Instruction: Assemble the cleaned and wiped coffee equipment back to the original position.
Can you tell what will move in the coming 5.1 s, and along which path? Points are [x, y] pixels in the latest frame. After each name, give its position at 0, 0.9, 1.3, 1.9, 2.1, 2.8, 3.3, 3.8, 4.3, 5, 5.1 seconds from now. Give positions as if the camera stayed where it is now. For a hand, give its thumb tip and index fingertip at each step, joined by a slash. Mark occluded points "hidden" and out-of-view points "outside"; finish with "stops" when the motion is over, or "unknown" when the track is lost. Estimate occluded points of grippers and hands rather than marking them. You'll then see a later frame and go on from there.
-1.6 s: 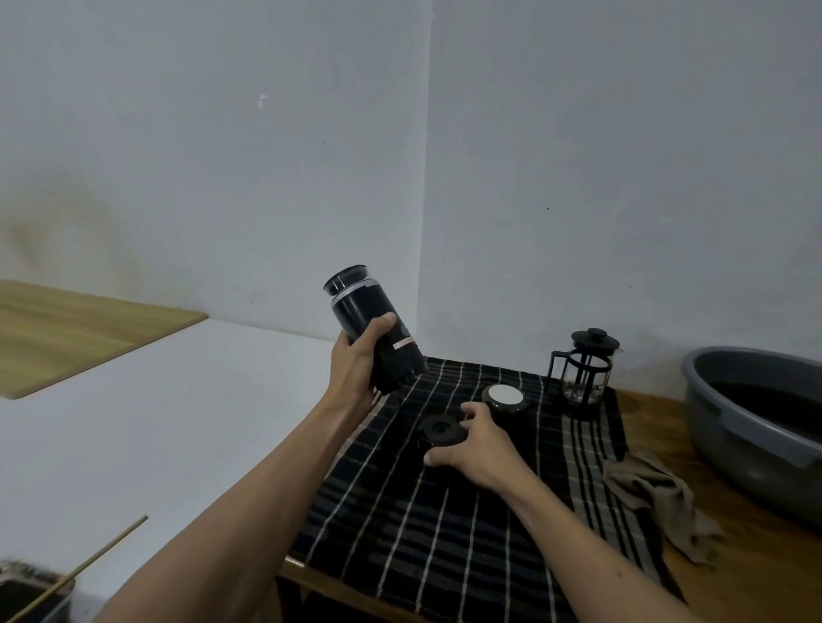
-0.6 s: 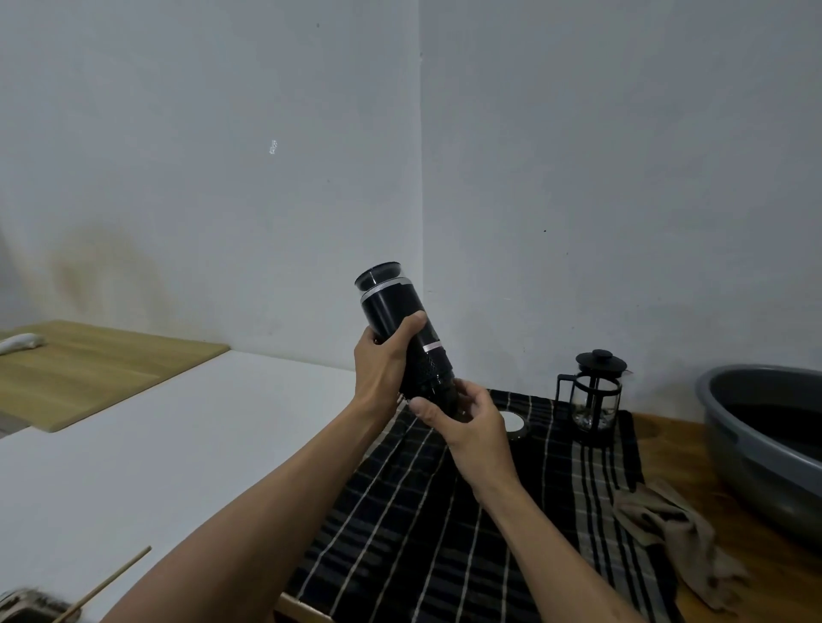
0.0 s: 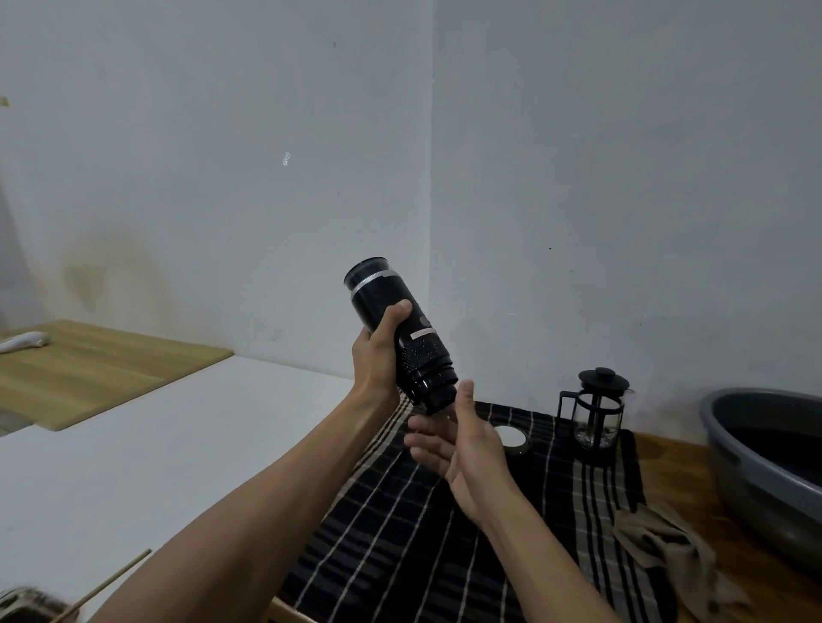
black cylindrical coffee maker body: [398, 322] [388, 314] [376, 333] [363, 349] [372, 346] [402, 338] [399, 352] [417, 328] [427, 322] [411, 327] [405, 332]
black round screw cap: [437, 392] [424, 387] [421, 392] [416, 386] [423, 393] [444, 408] [426, 424] [455, 398] hidden hidden hidden
smoky translucent cup: [511, 444] [511, 444] [511, 444] [511, 444] [511, 444] [511, 444] [511, 444] [505, 420] [475, 411] [473, 401] [468, 392]
left hand: [413, 307]/[415, 321] [401, 302]/[405, 312] [388, 315]/[390, 330] [371, 328]/[376, 347] [380, 327]/[383, 345] [421, 331]/[412, 337] [422, 350]/[405, 343] [441, 323]/[423, 321] [451, 315]/[438, 318] [433, 315]/[419, 325] [423, 317]/[420, 330]
right hand: [463, 382]/[425, 400] [449, 380]/[411, 401] [435, 374]/[416, 400] [403, 399]/[432, 387] [449, 369]/[410, 431] [464, 399]/[431, 423] [470, 407]/[503, 394] [521, 403]/[506, 411] [491, 398]/[453, 425] [484, 374]/[463, 392] [475, 365]/[456, 383]

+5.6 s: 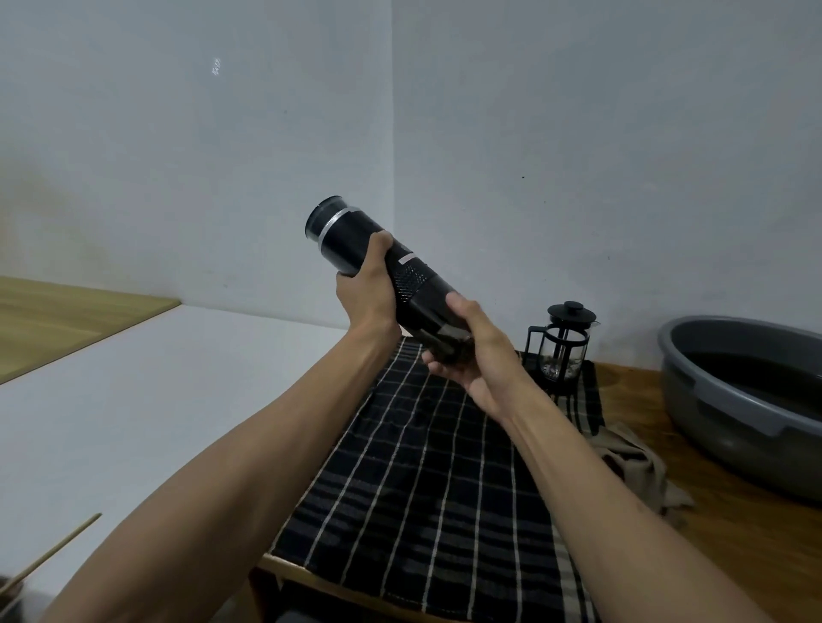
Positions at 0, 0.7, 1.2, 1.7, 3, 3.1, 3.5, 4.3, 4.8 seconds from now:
black cylindrical coffee maker body: [372, 256] [386, 241] [463, 280] [479, 283] [480, 295] stops
smoky translucent cup: [442, 326] [443, 325] [461, 360] [473, 344] [473, 360] stops
brown wiping cloth: [640, 469] [640, 469] [640, 469] [640, 469] [636, 469] [639, 464] [629, 399] [625, 398] [605, 441]
left hand: [392, 241]/[389, 256] [407, 230]/[402, 244] [488, 281]/[447, 200] [493, 287]/[476, 233] [588, 415]/[579, 401] [607, 428]/[588, 409] [623, 332]/[614, 346] [569, 305]/[556, 314] [592, 361]/[600, 363]
right hand: [443, 298]/[426, 317] [425, 333]/[445, 316] [439, 374]/[479, 341] [453, 355]/[494, 334] [604, 434]/[613, 430] [624, 417]/[615, 418] [671, 342]/[637, 327] [711, 317]/[699, 316] [655, 342]/[633, 330]

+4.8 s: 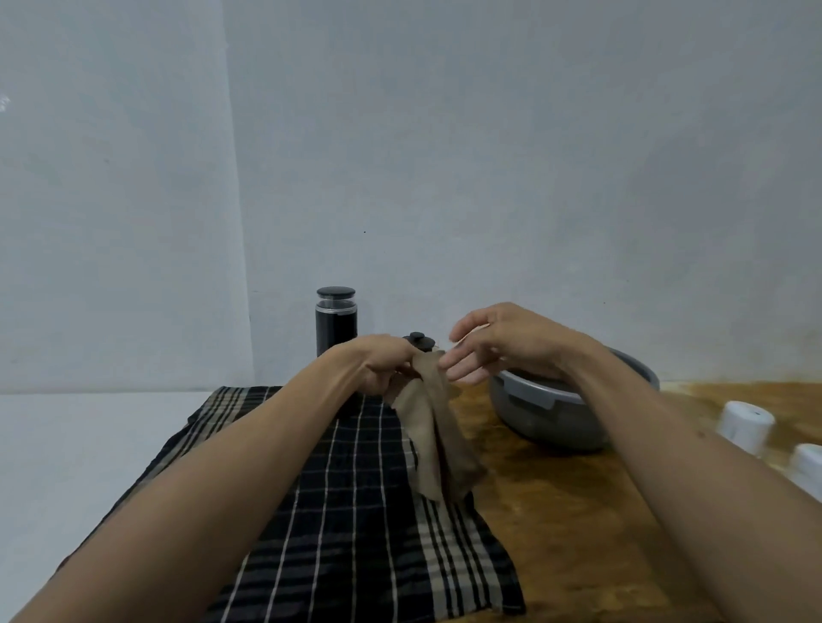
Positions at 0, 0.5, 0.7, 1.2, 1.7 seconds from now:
brown wiping cloth: [434, 428] [483, 430] [529, 424] [664, 537] [615, 537]
left hand: [429, 375]/[435, 375] [456, 377]/[458, 371] [498, 374]/[505, 367] [558, 470]/[572, 476] [557, 503]/[574, 496]
right hand: [464, 351]/[450, 345] [511, 383]/[515, 381] [570, 390]/[575, 389] [627, 520]/[637, 520] [614, 497]/[615, 488]

